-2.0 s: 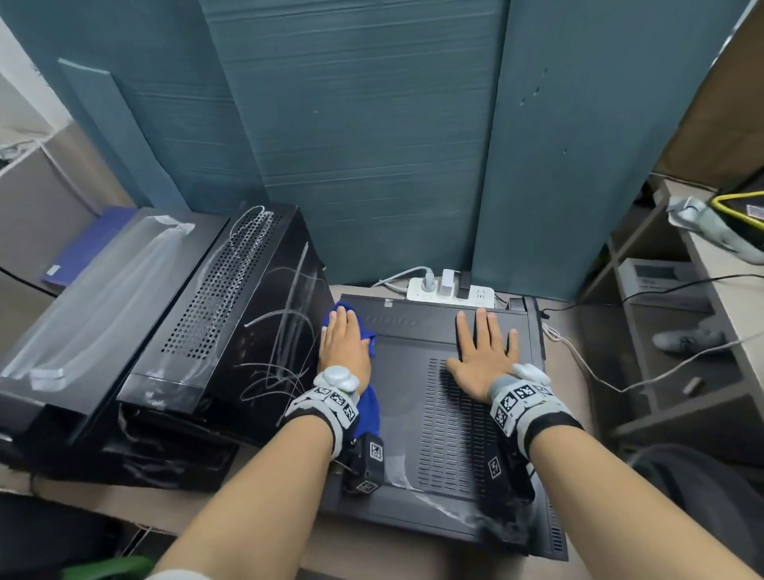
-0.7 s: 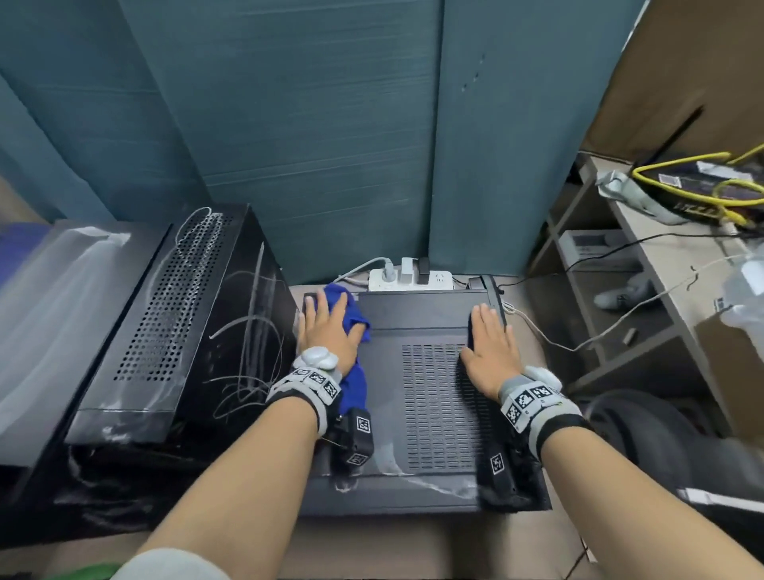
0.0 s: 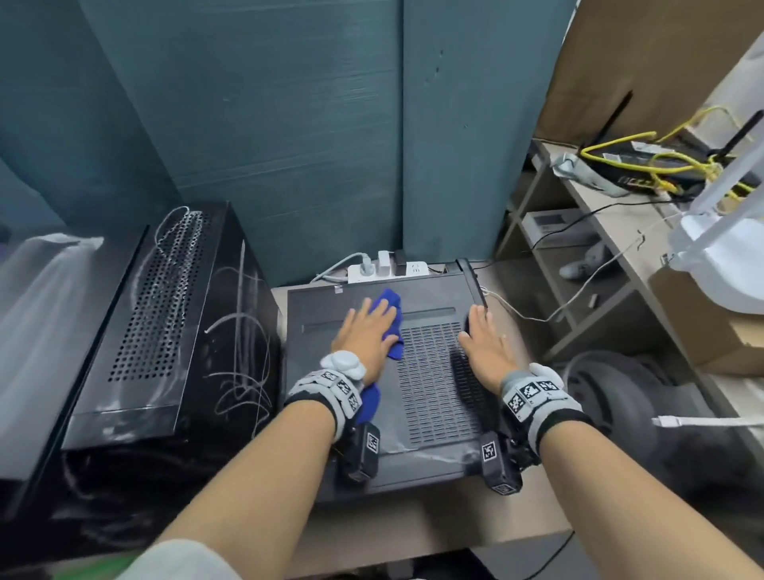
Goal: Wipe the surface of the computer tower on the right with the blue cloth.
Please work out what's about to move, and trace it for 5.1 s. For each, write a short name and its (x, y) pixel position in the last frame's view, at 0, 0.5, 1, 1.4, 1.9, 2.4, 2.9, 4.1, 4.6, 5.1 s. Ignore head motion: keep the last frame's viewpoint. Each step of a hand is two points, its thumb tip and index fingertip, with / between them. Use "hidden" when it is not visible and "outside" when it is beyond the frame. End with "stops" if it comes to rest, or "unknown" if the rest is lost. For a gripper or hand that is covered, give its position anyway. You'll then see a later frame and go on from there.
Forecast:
blue cloth: (389, 332) (324, 370) (419, 378) (319, 420) (308, 472) (330, 461) (334, 418) (323, 350) (433, 347) (453, 347)
left hand: (393, 332)/(391, 305) (324, 360)/(311, 336) (439, 421)/(426, 382) (321, 427)/(300, 400) (310, 462)/(291, 466) (330, 448)/(314, 443) (353, 413)/(327, 410) (324, 366)/(315, 345) (431, 371)/(432, 349) (440, 354)/(448, 331)
right hand: (462, 335)/(471, 307) (438, 358)/(454, 321) (435, 373)/(437, 341) (435, 372)/(434, 341) (425, 381)/(433, 343) (421, 388)/(432, 346) (422, 387)/(431, 346) (425, 382)/(429, 342) (440, 379)/(435, 340) (479, 361)/(478, 328)

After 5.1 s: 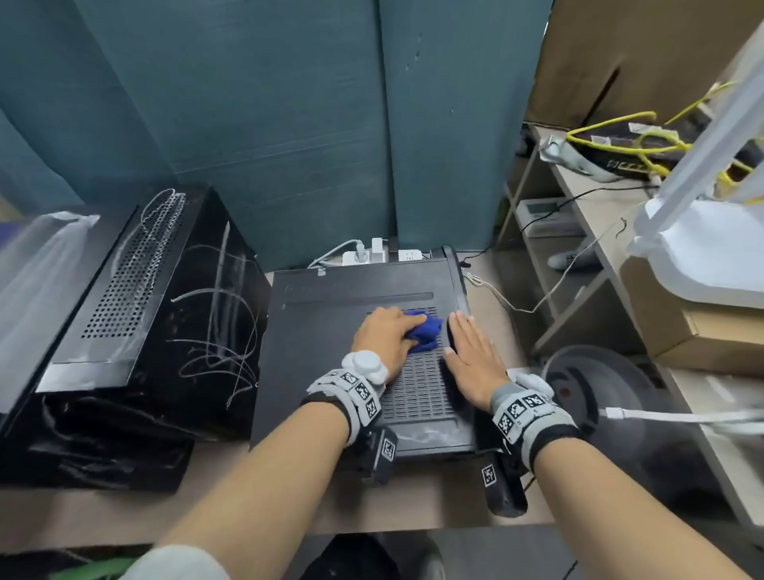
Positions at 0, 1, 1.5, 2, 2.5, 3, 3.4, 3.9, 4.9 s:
blue cloth: (424, 331) (458, 310) (477, 356) (403, 404) (342, 404) (329, 402) (430, 398) (409, 382) (264, 422)
left hand: (410, 338)/(420, 316) (442, 313)/(461, 299) (465, 361)/(480, 343) (402, 421)/(387, 403) (349, 420)/(331, 418) (328, 418)/(312, 412) (427, 417)/(413, 409) (402, 391)/(390, 378) (269, 436)/(248, 429)
right hand: (448, 346)/(452, 314) (474, 354)/(480, 326) (491, 380)/(481, 372) (491, 394)/(482, 379) (492, 394)/(480, 379) (491, 400)/(483, 387) (494, 394)/(476, 385) (496, 396)/(484, 378) (406, 398)/(399, 358)

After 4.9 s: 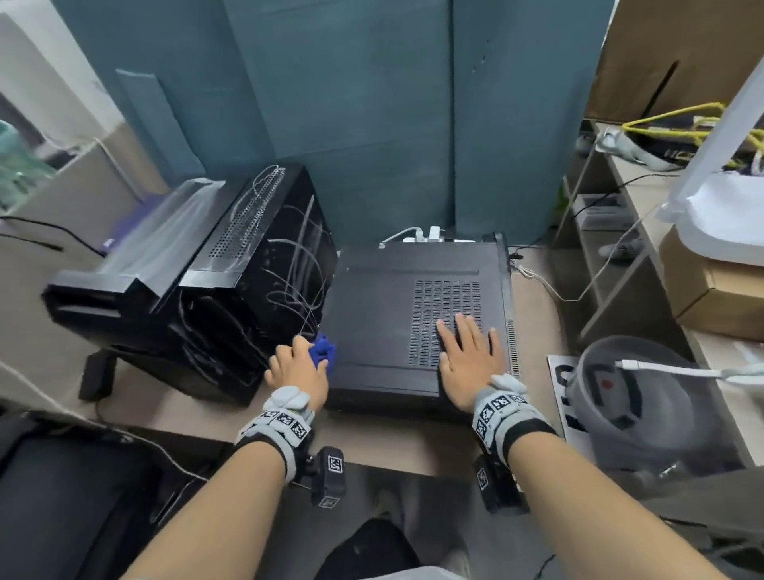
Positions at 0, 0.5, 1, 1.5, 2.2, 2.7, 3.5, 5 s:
blue cloth: (322, 352) (319, 353) (317, 358) (366, 344) (462, 353) (472, 342) (439, 290) (507, 283)
left hand: (325, 363)/(310, 354) (327, 358)/(299, 357) (326, 359)/(295, 357) (364, 355)/(356, 348) (458, 363)/(465, 340) (462, 352)/(475, 328) (421, 292)/(435, 270) (506, 287)/(502, 278)
right hand: (443, 351)/(441, 317) (442, 351)/(442, 319) (441, 352)/(442, 319) (439, 354)/(442, 320) (479, 341)/(478, 305) (489, 327)/(485, 291) (500, 331)/(493, 291) (524, 307)/(521, 299)

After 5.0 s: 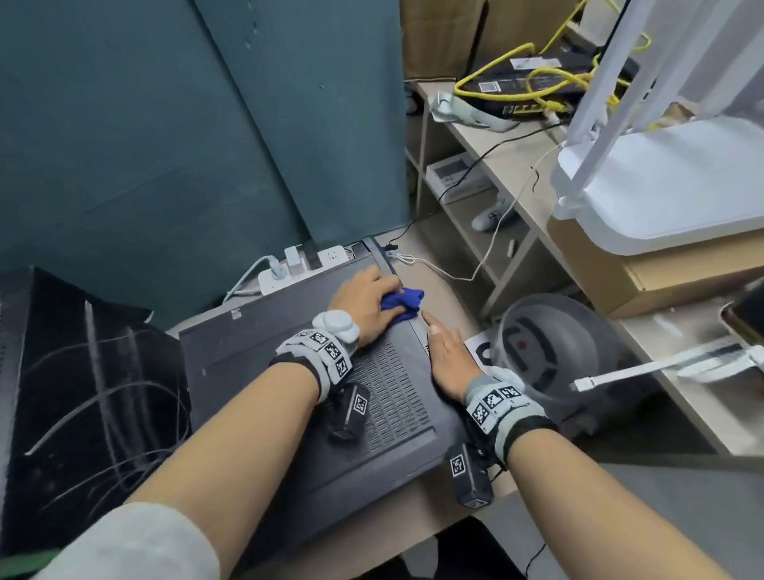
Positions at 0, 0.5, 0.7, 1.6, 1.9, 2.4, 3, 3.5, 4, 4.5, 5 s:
blue cloth: (403, 303) (436, 334) (422, 338) (446, 371) (439, 390) (435, 407) (227, 496) (372, 429) (238, 462) (242, 413) (335, 351)
left hand: (405, 309)/(395, 298) (430, 346)/(423, 330) (420, 348)/(411, 328) (444, 384)/(430, 363) (438, 404)/(421, 385) (432, 429)/(413, 420) (234, 504)/(207, 518) (382, 454)/(358, 453) (255, 467)/(226, 477) (249, 423)/(224, 426) (336, 376)/(323, 365)
right hand: (433, 324)/(421, 307) (447, 348)/(435, 339) (460, 349)/(454, 348) (489, 371)/(483, 382) (485, 374)/(479, 381) (470, 378)/(463, 382) (431, 379)/(440, 357) (425, 381)/(435, 359) (420, 385)/(416, 346) (390, 367)/(377, 328) (388, 367)/(377, 326)

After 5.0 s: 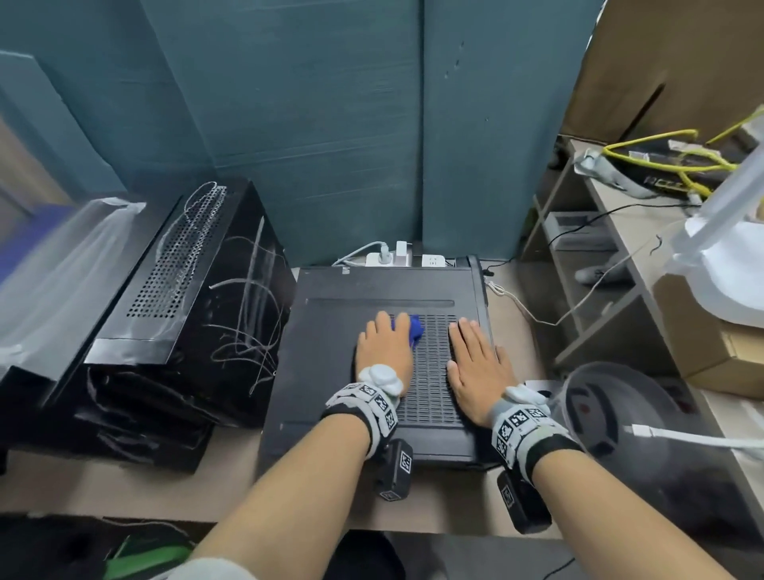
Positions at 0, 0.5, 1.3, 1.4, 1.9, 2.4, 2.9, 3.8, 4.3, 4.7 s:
blue cloth: (412, 329) (326, 295) (335, 260) (334, 258) (335, 266) (327, 254) (287, 227) (262, 370) (270, 387) (508, 438)
dark grey computer tower with side vent: (382, 365) (382, 365) (399, 370) (397, 370) (397, 374) (413, 374) (419, 367) (396, 511) (372, 540) (371, 543)
left hand: (404, 350)/(398, 335) (329, 302)/(312, 297) (343, 264)/(324, 264) (342, 264)/(324, 264) (345, 271)/(316, 272) (336, 258)/(311, 261) (303, 228)/(272, 240) (269, 387)/(253, 369) (270, 394)/(266, 394) (490, 449)/(488, 452)
right hand: (452, 360)/(455, 323) (447, 356)/(451, 324) (447, 266)/(464, 263) (448, 263)/(461, 265) (453, 270)/(464, 270) (473, 262)/(489, 260) (499, 214)/(524, 202) (564, 328)/(634, 344) (561, 365)/(618, 377) (586, 353)/(623, 362)

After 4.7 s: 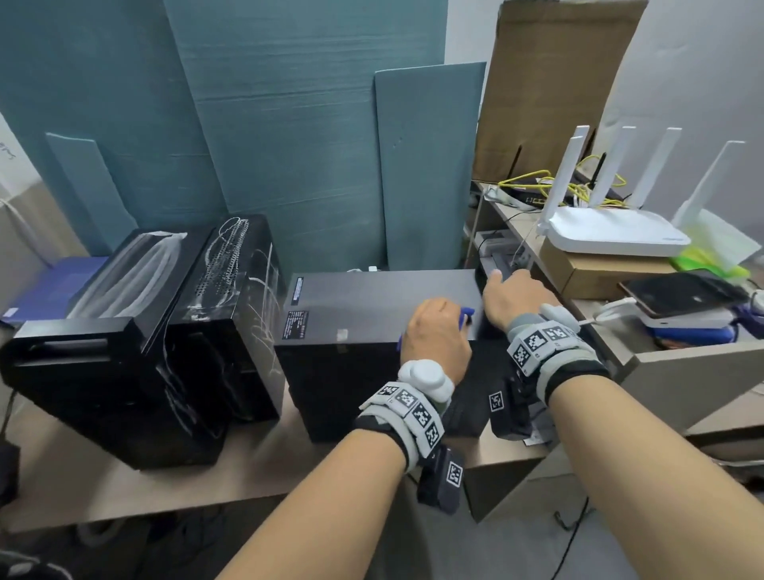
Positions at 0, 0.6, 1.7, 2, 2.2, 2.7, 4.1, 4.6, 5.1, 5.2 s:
blue cloth: (464, 317) (339, 296) (450, 284) (461, 272) (477, 281) (473, 320) (395, 299) (322, 283) (313, 255) (309, 252)
dark grey computer tower with side vent: (382, 353) (382, 353) (382, 353) (382, 353) (382, 353) (382, 353) (382, 353) (403, 359) (408, 309) (406, 304)
left hand: (456, 327)/(455, 329) (331, 297)/(344, 293) (450, 286)/(439, 270) (454, 277)/(454, 259) (476, 291)/(472, 272) (461, 332)/(470, 305) (390, 305)/(378, 288) (340, 296)/(301, 287) (321, 266)/(300, 264) (318, 262)/(298, 262)
right hand: (499, 270)/(523, 281) (509, 273)/(527, 285) (515, 284)/(514, 292) (516, 282)/(515, 273) (515, 282)/(513, 269) (511, 264)/(508, 274) (483, 283)/(505, 260) (483, 283)/(515, 274) (474, 253)/(500, 247) (474, 250)/(498, 244)

